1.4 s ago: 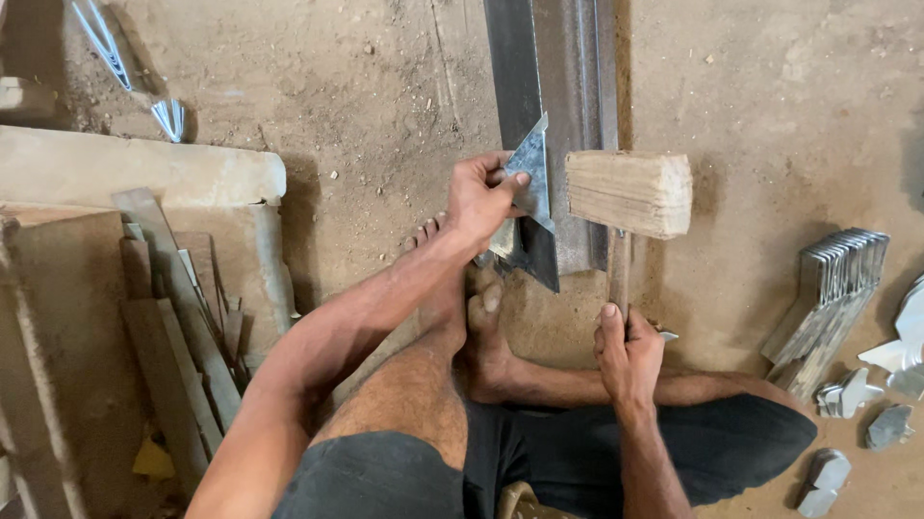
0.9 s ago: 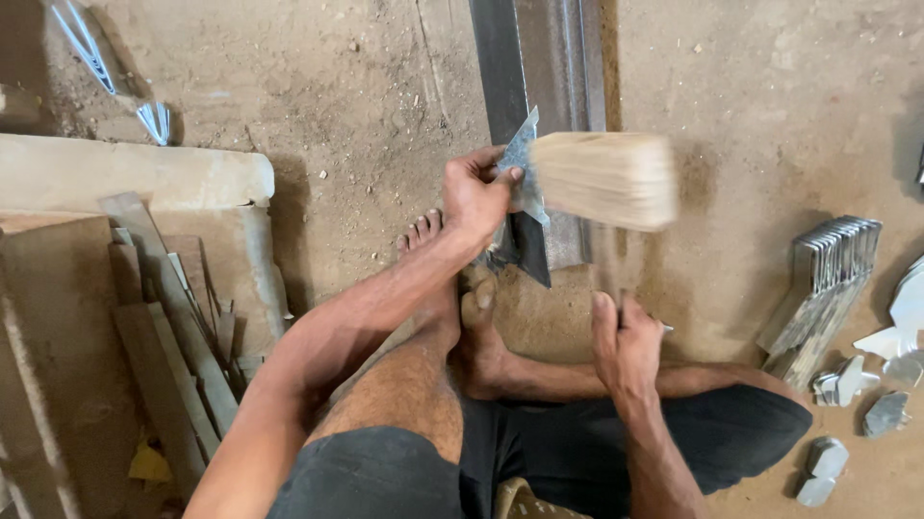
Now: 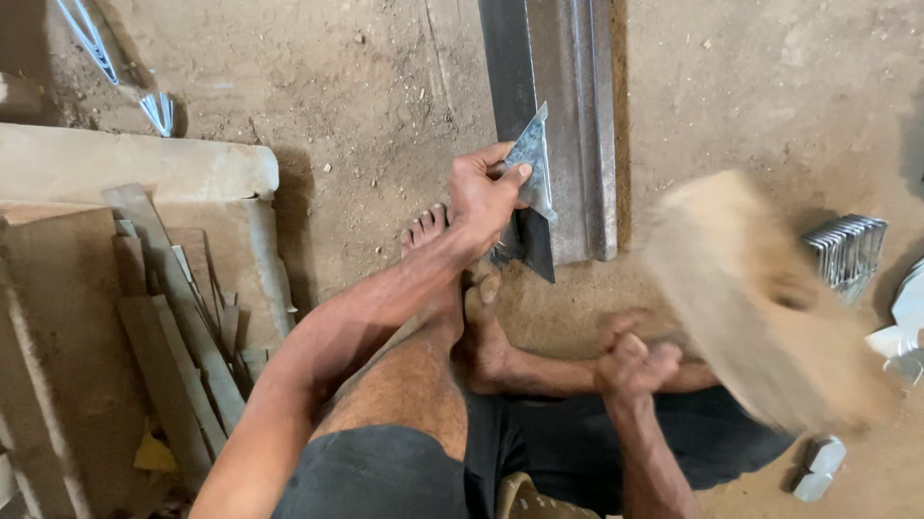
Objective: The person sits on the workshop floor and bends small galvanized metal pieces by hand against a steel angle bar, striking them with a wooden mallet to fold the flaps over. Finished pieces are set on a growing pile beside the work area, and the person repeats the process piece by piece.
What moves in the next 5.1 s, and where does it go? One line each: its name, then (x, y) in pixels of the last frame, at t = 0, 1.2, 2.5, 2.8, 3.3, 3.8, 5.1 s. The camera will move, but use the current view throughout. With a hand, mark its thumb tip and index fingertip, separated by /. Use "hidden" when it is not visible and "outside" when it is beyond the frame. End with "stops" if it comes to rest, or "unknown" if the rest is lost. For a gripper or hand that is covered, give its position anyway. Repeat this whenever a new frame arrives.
wooden mallet: (751, 306) (652, 242) (642, 210) (643, 212) (645, 208) (642, 212) (637, 214)
stack of galvanized metal pieces: (502, 238) (502, 238) (480, 207) (470, 200) (449, 184) (437, 121) (433, 130)
small galvanized corner piece: (531, 161) (480, 177) hidden hidden hidden hidden hidden
left hand: (528, 165)/(528, 144) (467, 196)/(468, 175) (475, 206)/(485, 198) (465, 205)/(480, 195) (435, 187)/(454, 172) (453, 127)/(408, 51) (424, 164)/(418, 153)
right hand: (647, 309)/(621, 316) (626, 309)/(630, 323) (616, 287)/(619, 304) (617, 287)/(621, 304) (617, 286)/(619, 308) (615, 287)/(616, 309) (608, 283)/(622, 293)

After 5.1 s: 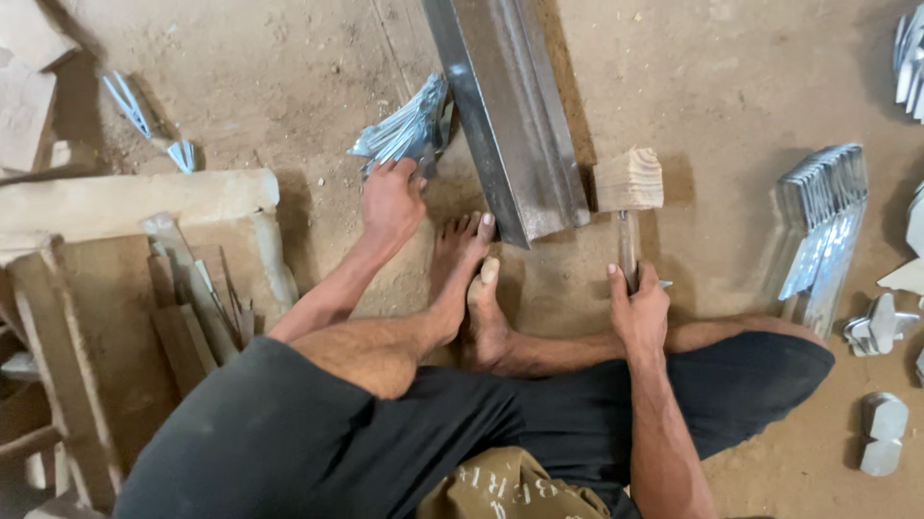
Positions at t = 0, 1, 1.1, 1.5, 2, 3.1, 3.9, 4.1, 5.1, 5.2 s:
wooden mallet: (628, 198) (687, 229) (672, 236) (652, 162) (702, 169) (641, 151) (753, 156) (695, 130) (684, 171) (682, 155)
small galvanized corner piece: hidden (517, 191) (517, 191) (515, 190) (513, 187) (506, 186) (501, 188) (499, 187) (572, 148) (553, 148)
left hand: (417, 180)/(409, 170) (514, 192)/(511, 176) (514, 191)/(514, 176) (513, 193)/(511, 178) (510, 191)/(508, 175) (500, 189)/(492, 176) (496, 191)/(483, 183) (498, 191)/(485, 182) (548, 149)/(554, 140) (547, 122)/(546, 99)
right hand: (612, 269)/(631, 278) (628, 315)/(635, 321) (626, 313)/(632, 321) (639, 272)/(636, 289) (646, 266)/(642, 276) (631, 267)/(620, 290) (641, 254)/(605, 277) (674, 240)/(625, 265) (657, 271)/(668, 262) (662, 269)/(687, 245)

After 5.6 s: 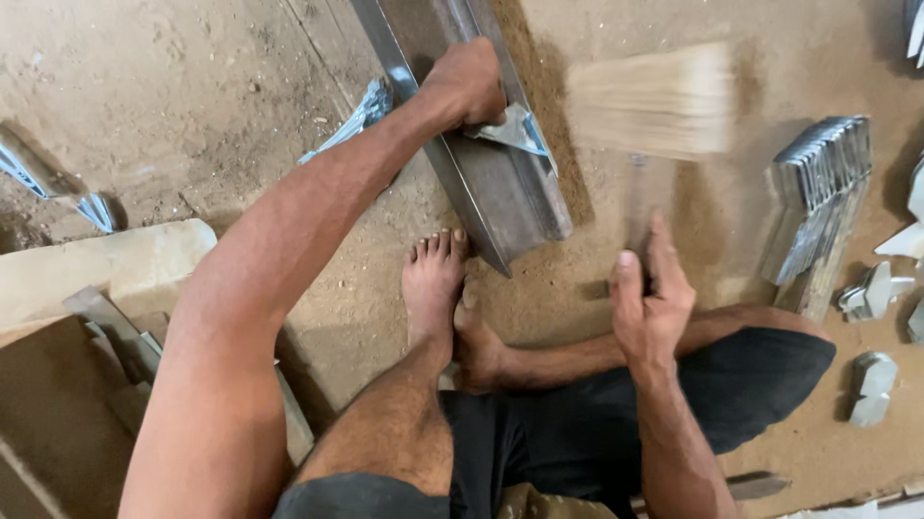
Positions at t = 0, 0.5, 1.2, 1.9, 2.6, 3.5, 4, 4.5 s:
wooden mallet: (650, 121) (593, 148) (605, 160) (648, 148) (593, 166) (593, 129) (792, 113) (651, 125)
small galvanized corner piece: (518, 133) (507, 131) (555, 255) (461, 147) (458, 149) (464, 145) stops
left hand: (498, 113)/(481, 91) (492, 116)/(488, 102) (524, 302)/(519, 283) (447, 146)/(452, 140) (449, 147)/(446, 148) (453, 145)/(453, 143) (453, 144)/(452, 141) (447, 136)/(435, 129)
right hand: (624, 254)/(653, 215) (602, 267)/(628, 229) (558, 275)/(540, 262) (653, 247)/(667, 248) (609, 260)/(625, 265) (603, 242)/(605, 252) (665, 246)/(630, 264) (638, 239)/(613, 265)

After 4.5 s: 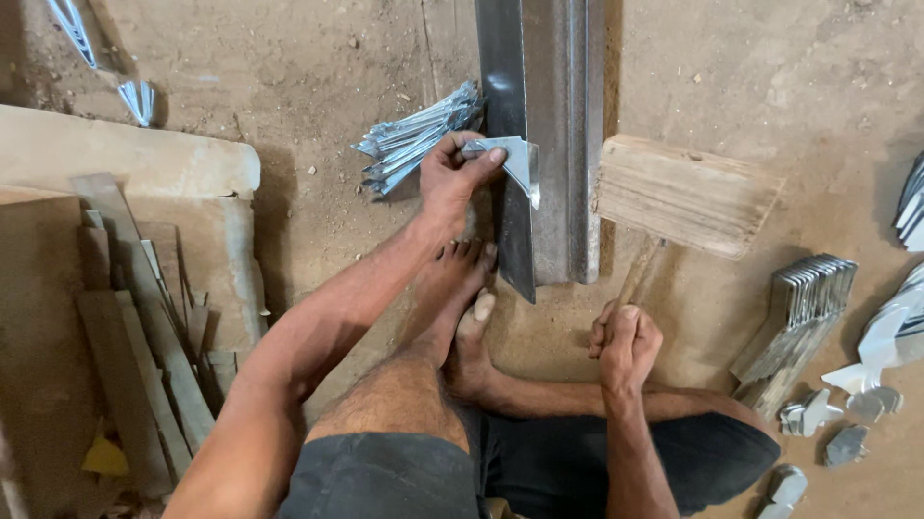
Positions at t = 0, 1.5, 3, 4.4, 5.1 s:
wooden mallet: (679, 209) (653, 185) (680, 227) (654, 270) (577, 243)
small galvanized corner piece: (513, 161) (516, 161) (581, 180) (681, 221) (681, 221)
left hand: (498, 154)/(488, 143) (514, 158)/(494, 135) (539, 214)/(541, 196) (494, 210)/(508, 194) (400, 194)/(398, 182)
right hand: (634, 305)/(603, 321) (631, 274)/(592, 301) (618, 305)/(647, 283) (587, 336)/(609, 319) (549, 323)/(578, 303)

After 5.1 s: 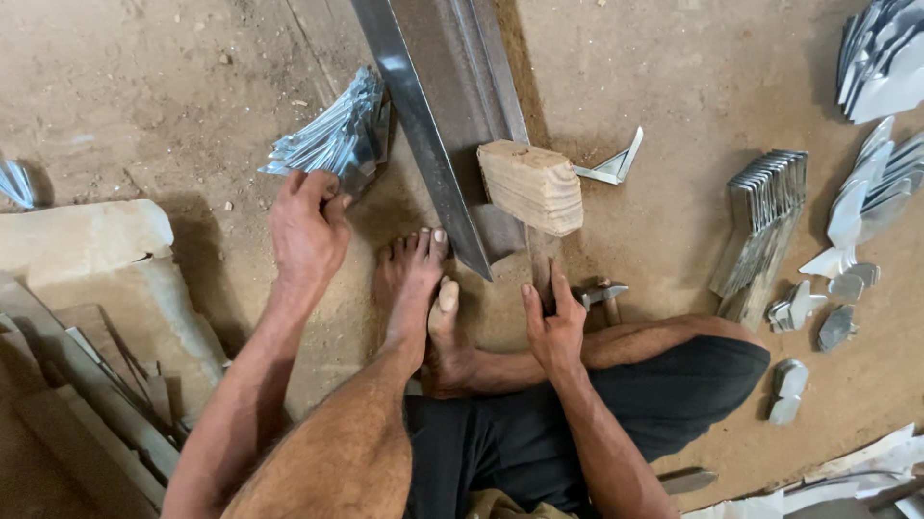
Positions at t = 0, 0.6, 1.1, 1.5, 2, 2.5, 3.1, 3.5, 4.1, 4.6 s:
wooden mallet: (533, 202) (551, 178) (586, 159) (683, 195) (679, 159) (736, 167) (646, 100) (560, 136) (643, 151) (601, 104)
small galvanized corner piece: hidden (426, 174) (457, 175) (453, 175) (452, 170) (452, 168) (451, 166) (446, 166) (533, 132) (490, 113)
left hand: (340, 202)/(333, 190) (420, 184)/(417, 164) (454, 181)/(454, 155) (450, 183)/(450, 159) (450, 178)/(449, 156) (448, 177)/(442, 155) (447, 179)/(434, 165) (443, 171)/(425, 165) (487, 128)/(488, 116) (474, 88)/(468, 72)
right hand: (527, 288)/(550, 261) (553, 284)/(562, 287) (570, 260)/(569, 277) (588, 267)/(585, 263) (618, 278)/(610, 293) (654, 282)/(612, 292) (615, 216)/(585, 257) (563, 236)/(551, 271) (608, 254)/(605, 260) (591, 239)/(601, 210)

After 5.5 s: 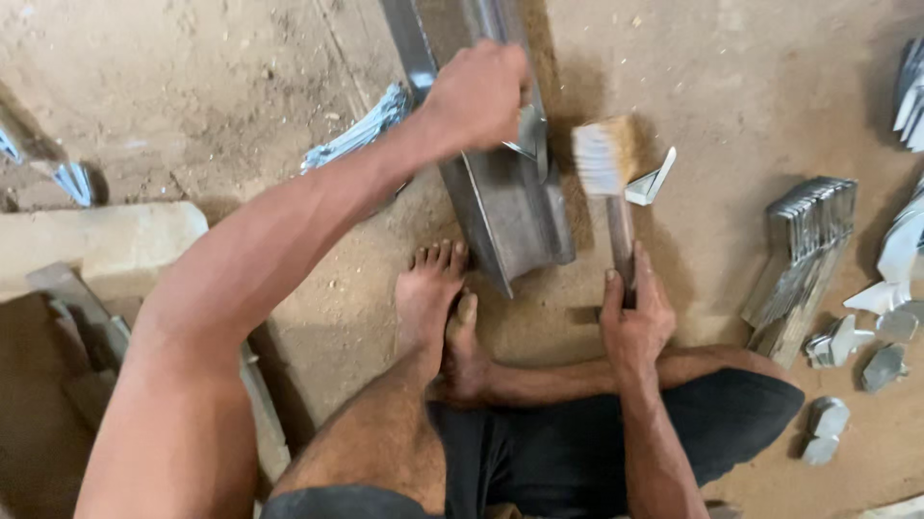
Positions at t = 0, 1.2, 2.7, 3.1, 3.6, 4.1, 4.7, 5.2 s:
wooden mallet: (608, 176) (633, 181) (623, 190) (574, 147) (844, 219) (776, 165) (657, 144) (727, 147)
small galvanized corner piece: (530, 136) (467, 157) (473, 154) (465, 148) (478, 148) (475, 152) (473, 143) (537, 144)
left hand: (520, 105)/(515, 92) (446, 148)/(456, 149) (456, 146)/(467, 140) (454, 141)/(468, 142) (470, 157)/(449, 134) (472, 155)/(443, 128) (486, 169)/(465, 147) (506, 195)/(519, 171)
right hand: (610, 267)/(637, 236) (590, 281)/(602, 284) (606, 275)/(593, 301) (597, 245)/(593, 274) (768, 351)/(689, 319) (680, 266)/(613, 278) (627, 249)/(605, 267) (649, 258)/(646, 252)

